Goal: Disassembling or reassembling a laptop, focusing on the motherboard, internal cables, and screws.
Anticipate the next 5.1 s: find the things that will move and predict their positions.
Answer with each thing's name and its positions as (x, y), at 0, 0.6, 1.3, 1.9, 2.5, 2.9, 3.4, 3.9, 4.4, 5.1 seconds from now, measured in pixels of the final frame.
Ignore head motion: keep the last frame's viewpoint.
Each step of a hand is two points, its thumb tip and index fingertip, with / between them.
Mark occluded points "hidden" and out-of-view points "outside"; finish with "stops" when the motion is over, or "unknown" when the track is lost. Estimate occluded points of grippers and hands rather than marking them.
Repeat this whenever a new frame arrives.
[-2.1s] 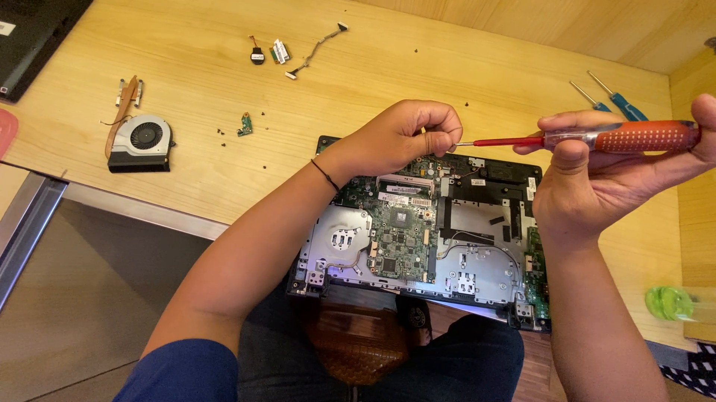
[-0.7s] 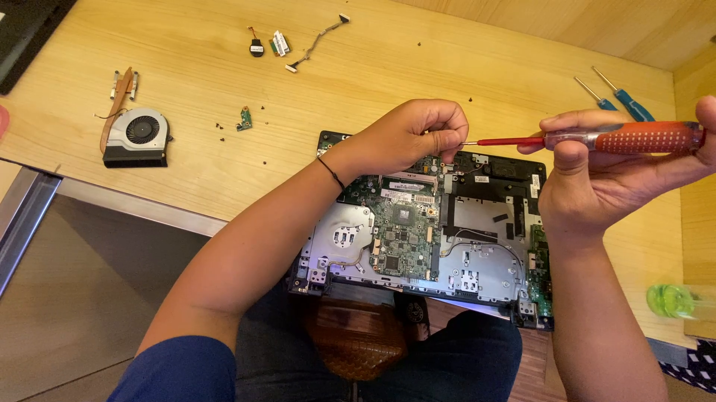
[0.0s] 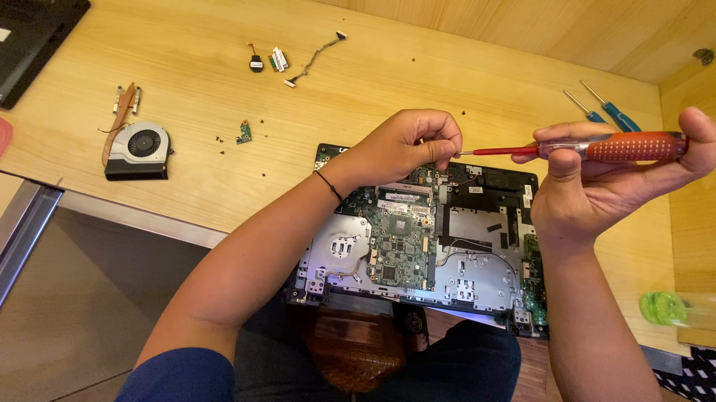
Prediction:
red-handled screwdriver: (584, 147) (594, 148) (543, 264) (524, 264) (518, 269) (514, 275) (509, 289) (506, 288) (492, 294) (468, 280)
tiny screw: (460, 153) (460, 158) (440, 285) (428, 284) (423, 284) (419, 286) (417, 292) hidden hidden hidden
left hand: (456, 146)/(454, 157) (448, 180)/(452, 166) (418, 210)/(456, 179) (420, 210)/(453, 180) (420, 210)/(454, 180) (420, 209)/(453, 179) (425, 206)/(454, 178) (459, 300)/(475, 269) (476, 306)/(475, 292) (481, 320)/(483, 285)
right hand: (567, 138)/(677, 119) (581, 147)/(688, 124) (536, 270)/(607, 236) (510, 269)/(578, 237) (505, 276)/(574, 246) (499, 282)/(569, 256) (485, 296)/(563, 279) (483, 302)/(548, 270) (454, 312)/(507, 282) (457, 292)/(482, 266)

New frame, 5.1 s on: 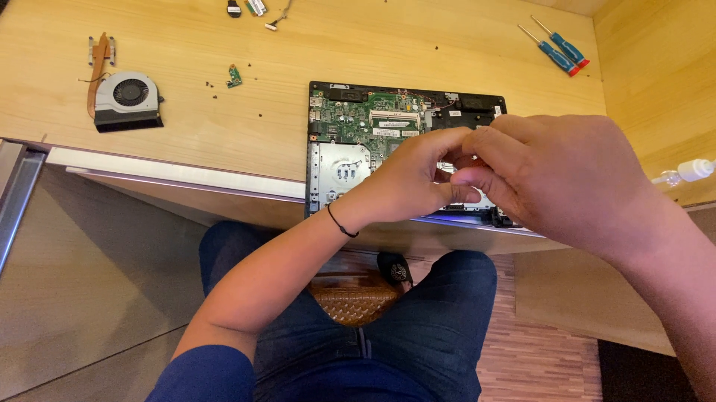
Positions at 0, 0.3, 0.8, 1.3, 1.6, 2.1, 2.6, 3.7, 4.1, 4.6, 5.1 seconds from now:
red-handled screwdriver: (468, 165) (473, 168) (480, 168) (480, 173) (479, 174) (477, 169) (481, 177) (478, 170) (477, 172) (463, 187) (580, 129)
left hand: (480, 198)/(480, 169) (482, 199)/(490, 156) (475, 188)/(491, 129) (469, 188)/(487, 138) (482, 193)/(493, 136) (471, 186)/(488, 133) (476, 199)/(493, 146) (466, 183)/(482, 151) (466, 188)/(473, 154) (440, 182)/(470, 146) (336, 222)/(347, 206)
right hand: (461, 172)/(479, 150) (466, 178)/(479, 162) (473, 174)/(498, 157) (510, 173)/(472, 165) (482, 177)/(482, 169) (475, 179)/(492, 160) (498, 178)/(492, 155) (486, 175)/(485, 164) (499, 190)/(479, 173) (480, 185)/(469, 167) (588, 149)/(596, 135)

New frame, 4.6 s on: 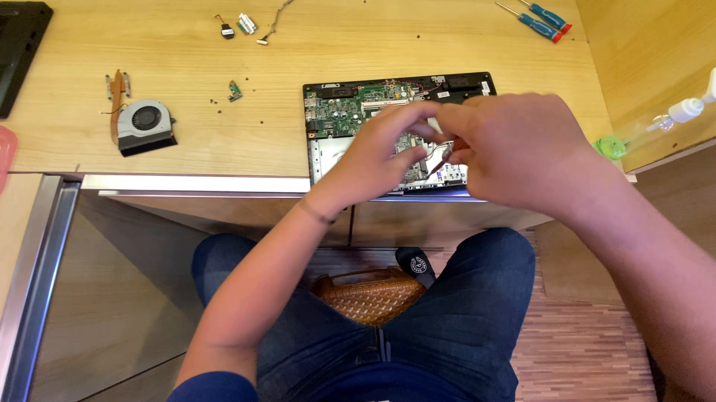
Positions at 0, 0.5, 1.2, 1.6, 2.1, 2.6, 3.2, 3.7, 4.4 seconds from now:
red-handled screwdriver: (450, 157) (563, 90) (517, 87) (520, 89) (521, 94) (521, 93) (518, 93) (518, 90) (537, 98)
left hand: (426, 155)/(447, 115) (338, 209)/(344, 192) (350, 205)/(353, 189) (342, 196)/(350, 182) (193, 120)/(187, 100) (333, 65)/(338, 56) (393, 33)/(410, 31) (398, 26)/(414, 29) (345, 38)/(341, 32)
right hand: (465, 152)/(452, 137) (575, 107)/(580, 92) (522, 118)/(520, 97) (525, 119)/(527, 98) (531, 122)/(530, 98) (521, 126)/(523, 106) (518, 126)/(515, 105) (518, 124)/(521, 96) (548, 119)/(552, 98)

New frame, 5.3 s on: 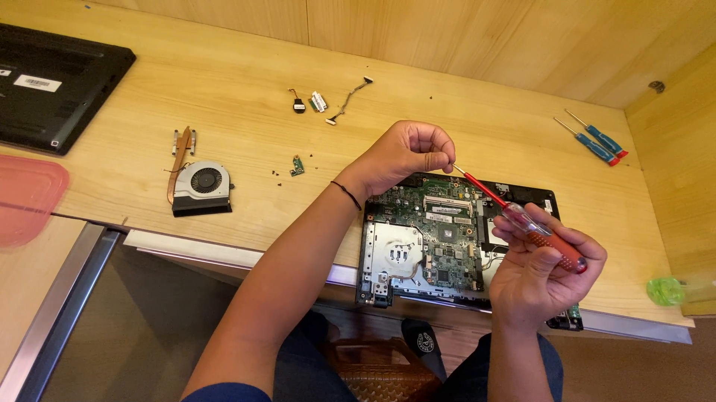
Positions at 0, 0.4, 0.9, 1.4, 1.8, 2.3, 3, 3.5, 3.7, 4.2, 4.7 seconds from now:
red-handled screwdriver: (521, 220) (521, 222) (517, 226) (511, 235) (523, 233) (521, 229) (505, 232) (504, 229) (509, 229) (589, 259) (632, 271)
tiny screw: (452, 164) (456, 163) (456, 167) (458, 175) (463, 182) hidden hidden hidden hidden hidden hidden
left hand: (451, 161)/(449, 160) (454, 161)/(453, 157) (455, 163)/(454, 160) (458, 175)/(454, 169) (463, 185)/(461, 179) (465, 187)/(463, 180) (426, 194)/(431, 190) (425, 192)/(431, 192) (430, 199)/(432, 195) (432, 198)/(431, 202) (439, 183)/(440, 186)
right hand: (554, 253)/(568, 235) (549, 256)/(565, 241) (541, 260)/(561, 246) (520, 263)/(548, 254) (542, 258)/(565, 248) (543, 250)/(562, 239) (524, 237)/(534, 231) (520, 233)/(536, 229) (530, 235)/(545, 231) (626, 277)/(640, 277) (659, 288)/(642, 267)

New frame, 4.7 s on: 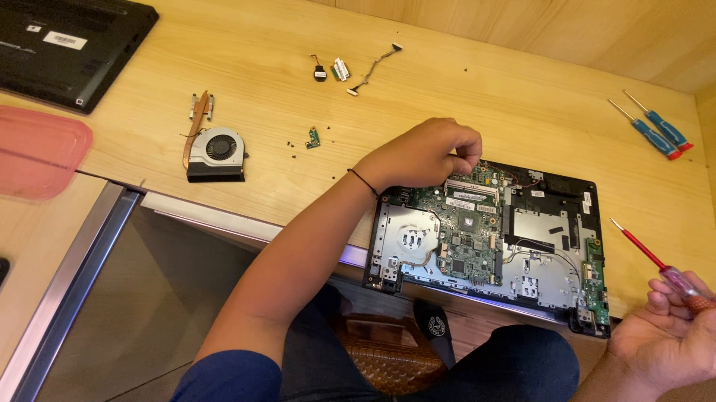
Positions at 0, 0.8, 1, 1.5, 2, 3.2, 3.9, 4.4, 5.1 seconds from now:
red-handled screwdriver: (677, 281) (573, 242) (575, 241) (571, 236) (571, 243) (463, 342) (554, 281) (552, 283) (553, 287)
left hand: (462, 166)/(462, 170) (499, 159)/(500, 145) (501, 159)/(502, 145) (503, 160)/(503, 147) (497, 176)/(500, 168) (436, 269)/(440, 274) (446, 290)/(453, 293) (452, 274)/(454, 278) (453, 277)/(461, 278)
right hand: (708, 304)/(690, 277) (578, 259)/(636, 270) (583, 262)/(635, 274) (573, 254)/(630, 270) (583, 262)/(628, 269) (477, 344)/(484, 329) (559, 292)/(585, 301) (556, 292)/(579, 295) (556, 297)/(579, 300)

